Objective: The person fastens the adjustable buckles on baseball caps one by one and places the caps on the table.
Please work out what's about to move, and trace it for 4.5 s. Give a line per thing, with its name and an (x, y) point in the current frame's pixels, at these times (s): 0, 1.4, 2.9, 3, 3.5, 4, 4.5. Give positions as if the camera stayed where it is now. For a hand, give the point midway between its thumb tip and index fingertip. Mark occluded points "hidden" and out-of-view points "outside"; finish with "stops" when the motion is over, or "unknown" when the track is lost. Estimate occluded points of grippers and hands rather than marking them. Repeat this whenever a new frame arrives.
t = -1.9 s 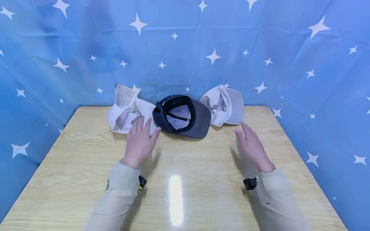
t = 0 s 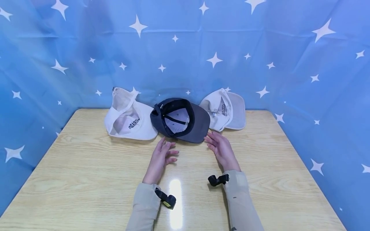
white baseball cap: (223, 110) (231, 114) (230, 132) (228, 132) (221, 132) (218, 131) (210, 130)
left hand: (170, 140) (175, 142) (180, 143) (181, 144) (195, 146) (202, 140) (198, 139)
right hand: (216, 133) (233, 129) (232, 150) (231, 150) (223, 150) (216, 150) (213, 152)

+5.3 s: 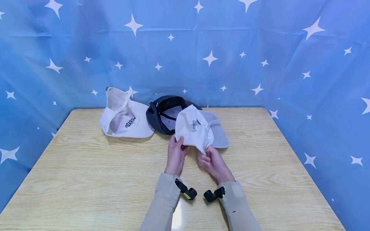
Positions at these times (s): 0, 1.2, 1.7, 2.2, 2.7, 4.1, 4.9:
white baseball cap: (199, 129) (205, 128) (211, 129) (218, 129) (224, 129) (225, 133) (223, 137)
left hand: (186, 134) (197, 136) (205, 141) (208, 144) (209, 143) (204, 140) (198, 134)
right hand: (208, 152) (234, 135) (234, 132) (233, 130) (234, 131) (245, 132) (251, 133)

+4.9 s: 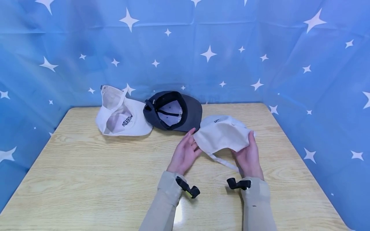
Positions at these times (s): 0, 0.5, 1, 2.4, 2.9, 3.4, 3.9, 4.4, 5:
white baseball cap: (222, 134) (219, 133) (217, 135) (220, 137) (219, 135) (220, 133) (215, 131) stops
left hand: (196, 131) (188, 129) (193, 129) (193, 130) (202, 133) (218, 150) (203, 137) (206, 138) (223, 165)
right hand: (250, 130) (250, 132) (243, 133) (244, 137) (236, 136) (236, 133) (232, 143) (226, 148) (230, 144)

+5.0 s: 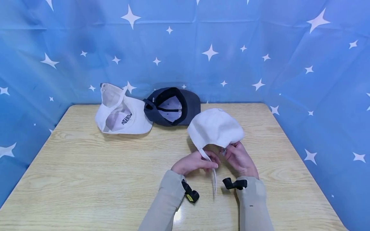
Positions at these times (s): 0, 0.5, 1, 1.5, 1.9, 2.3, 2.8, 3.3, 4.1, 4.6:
left hand: (222, 165) (220, 168) (217, 157) (215, 154) (212, 151) (212, 151) (209, 149) (208, 147) (205, 142) (205, 142)
right hand: (230, 144) (230, 143) (223, 147) (220, 149) (222, 149) (217, 150) (217, 151) (225, 149) (226, 147) (225, 145)

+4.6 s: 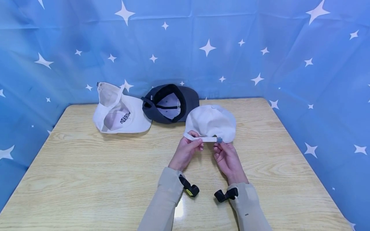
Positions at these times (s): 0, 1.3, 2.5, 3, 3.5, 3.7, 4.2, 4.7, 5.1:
left hand: (205, 139) (210, 140) (212, 141) (209, 138) (208, 139) (208, 138) (209, 138) (208, 138) (206, 136)
right hand: (225, 142) (220, 142) (221, 142) (222, 142) (220, 143) stops

